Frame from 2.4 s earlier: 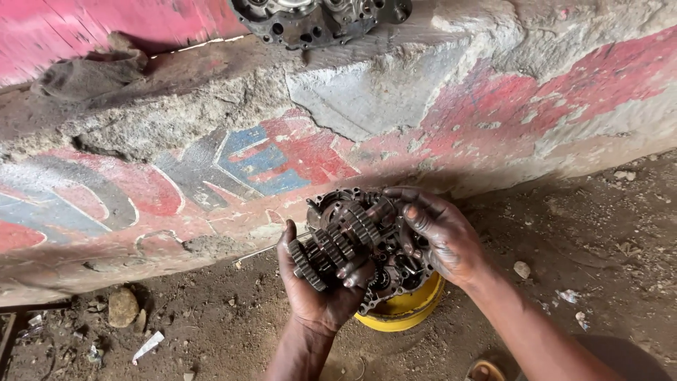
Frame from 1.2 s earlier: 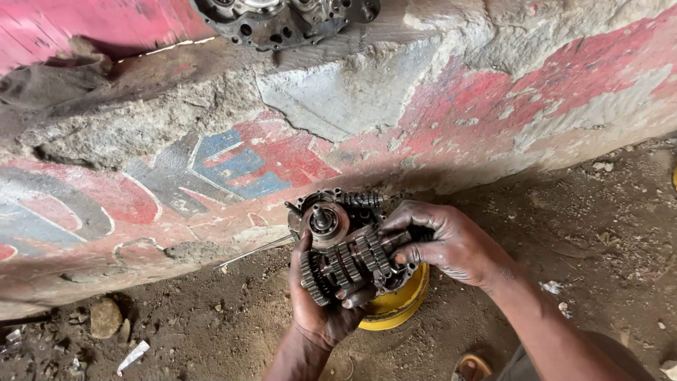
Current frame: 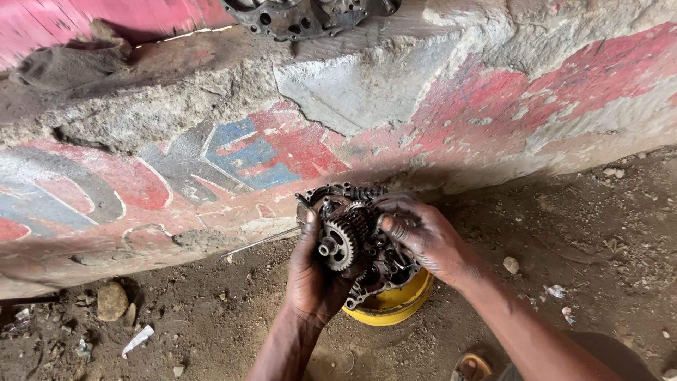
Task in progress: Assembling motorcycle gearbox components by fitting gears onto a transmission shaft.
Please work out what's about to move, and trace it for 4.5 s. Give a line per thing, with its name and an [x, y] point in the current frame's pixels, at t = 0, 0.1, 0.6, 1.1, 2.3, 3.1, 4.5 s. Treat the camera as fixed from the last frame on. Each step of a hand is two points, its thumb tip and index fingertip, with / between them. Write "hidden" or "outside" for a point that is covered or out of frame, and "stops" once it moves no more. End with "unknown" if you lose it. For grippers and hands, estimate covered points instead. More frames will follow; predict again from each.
short transmission shaft with gear cluster: [347, 237] [351, 241] [337, 235] [312, 224] [291, 232] [324, 246] [325, 250]
long splined transmission shaft with gears: hidden hidden hidden hidden [379, 264] [365, 265] [358, 270]
left hand: [314, 215]/[346, 207] [328, 221]/[350, 215] [306, 219]/[337, 204] [270, 216]/[308, 203] [249, 209]/[289, 213] [294, 224]/[327, 209] [299, 229]/[339, 213]
right hand: [386, 226]/[375, 207] [383, 233]/[374, 208] [394, 212]/[385, 204] [354, 266]/[355, 249] [361, 252]/[374, 247] [351, 306]/[378, 217] [340, 304]/[365, 220]

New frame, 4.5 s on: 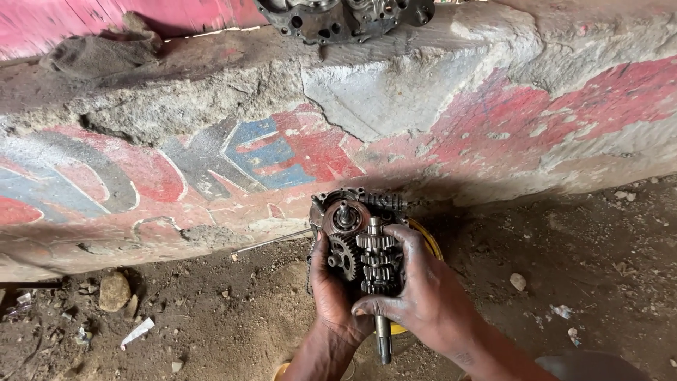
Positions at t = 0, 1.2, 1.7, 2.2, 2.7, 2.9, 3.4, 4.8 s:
short transmission shaft with gear cluster: [347, 255] [342, 255] [341, 247] [353, 253] [356, 253] [355, 250] [348, 241] [343, 230]
long splined transmission shaft with gears: [379, 277] [379, 284] [376, 279] [391, 265] [395, 258] [401, 250] [410, 248] [360, 274]
small pinion gear: [376, 241] [371, 252] [371, 253] [394, 237] [399, 226] [410, 214] [426, 208] [393, 241]
left hand: [323, 233]/[361, 219] [319, 236]/[358, 222] [313, 228]/[346, 216] [329, 229]/[361, 215] [330, 233]/[373, 217] [321, 232]/[370, 218] [309, 234]/[364, 212] [294, 233]/[329, 202]
right hand: [359, 311]/[388, 228] [378, 318]/[379, 236] [368, 312]/[382, 244] [378, 296]/[407, 230] [381, 284]/[414, 217] [389, 273]/[427, 208] [412, 249]/[430, 215] [348, 289]/[396, 252]

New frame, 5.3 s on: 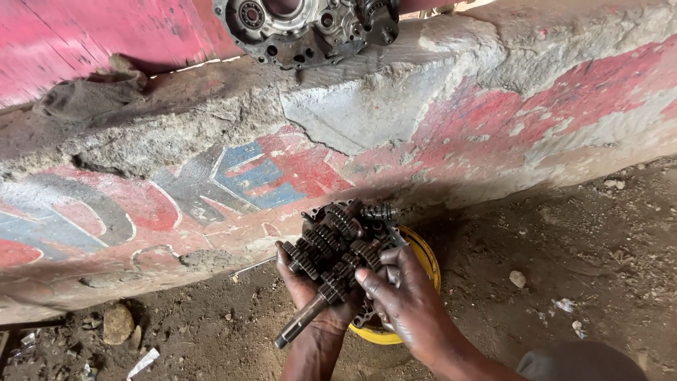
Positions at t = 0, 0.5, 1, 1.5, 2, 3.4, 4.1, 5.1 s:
short transmission shaft with gear cluster: [322, 241] [327, 238] [329, 241] [330, 241] [329, 242] [327, 245] [331, 242] [341, 242]
long splined transmission shaft with gears: [336, 284] [345, 291] [345, 291] [345, 291] [345, 294] [349, 300] [348, 299] [376, 294]
small pinion gear: [370, 251] [395, 242] [395, 241] [380, 251] [380, 256] [382, 271] [383, 276] [391, 260]
left hand: [276, 245]/[322, 214] [285, 243]/[331, 215] [288, 244]/[335, 217] [289, 245]/[337, 218] [288, 242]/[337, 216] [292, 244]/[328, 220] [293, 242]/[339, 221] [300, 242]/[338, 219]
right hand: [366, 274]/[377, 265] [404, 259]/[401, 237] [408, 260]/[391, 227] [390, 261]/[381, 237] [394, 258]/[381, 241] [385, 274]/[377, 258] [385, 258]/[389, 271] [370, 271]/[377, 241]

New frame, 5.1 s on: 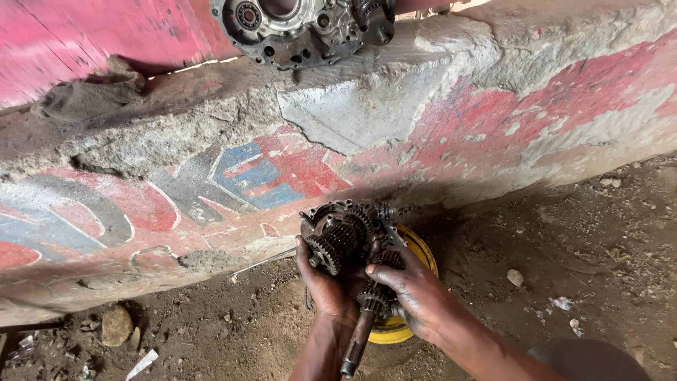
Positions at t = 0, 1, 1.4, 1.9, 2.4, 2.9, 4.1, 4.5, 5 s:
short transmission shaft with gear cluster: [338, 241] [355, 259] [357, 265] [360, 272] [345, 264] [345, 262] [337, 259] stops
long splined transmission shaft with gears: [374, 293] [394, 251] [390, 261] [374, 284] [361, 290] [356, 300] [354, 317] stops
small pinion gear: [389, 259] [408, 228] [402, 229] [374, 272] [362, 279] [356, 296] [357, 320] [355, 321] [351, 325]
left hand: [298, 241]/[336, 218] [326, 243]/[373, 226] [330, 249]/[375, 231] [336, 249]/[391, 239] [321, 249]/[368, 239] [317, 253]/[345, 248] [305, 251]/[355, 233] [306, 252]/[342, 234] [304, 255]/[315, 249]
right hand: [368, 270]/[375, 240] [385, 270]/[398, 206] [412, 238]/[386, 220] [381, 288]/[353, 266] [362, 299]/[345, 269] [353, 322]/[347, 281] [347, 349]/[346, 307] [349, 347]/[342, 307] [348, 351]/[339, 312]

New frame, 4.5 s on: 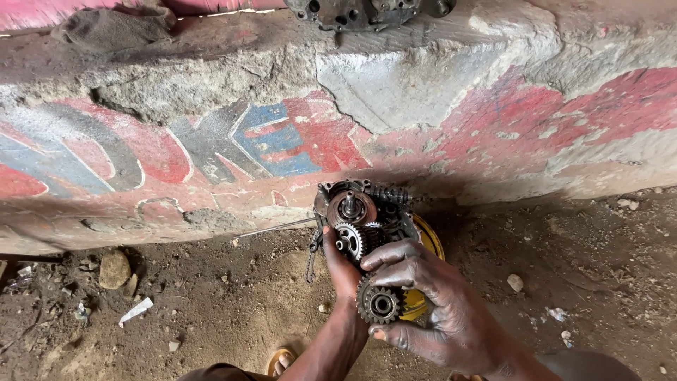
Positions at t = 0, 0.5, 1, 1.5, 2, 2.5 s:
long splined transmission shaft with gears: [381, 301] [377, 302] [380, 294] [378, 278] [389, 262] [421, 230]
small pinion gear: [382, 305] [378, 308] [382, 294] [381, 276] [394, 256] [445, 194]
left hand: [324, 228]/[361, 215] [319, 231]/[328, 226] [326, 229]/[376, 212] [322, 233]/[375, 223] [312, 231]/[358, 224] [322, 225]/[370, 215]
right hand: [372, 330]/[370, 288] [371, 333]/[367, 292] [378, 313]/[368, 288] [385, 301]/[364, 251] [375, 286]/[397, 219] [433, 217]/[450, 183]

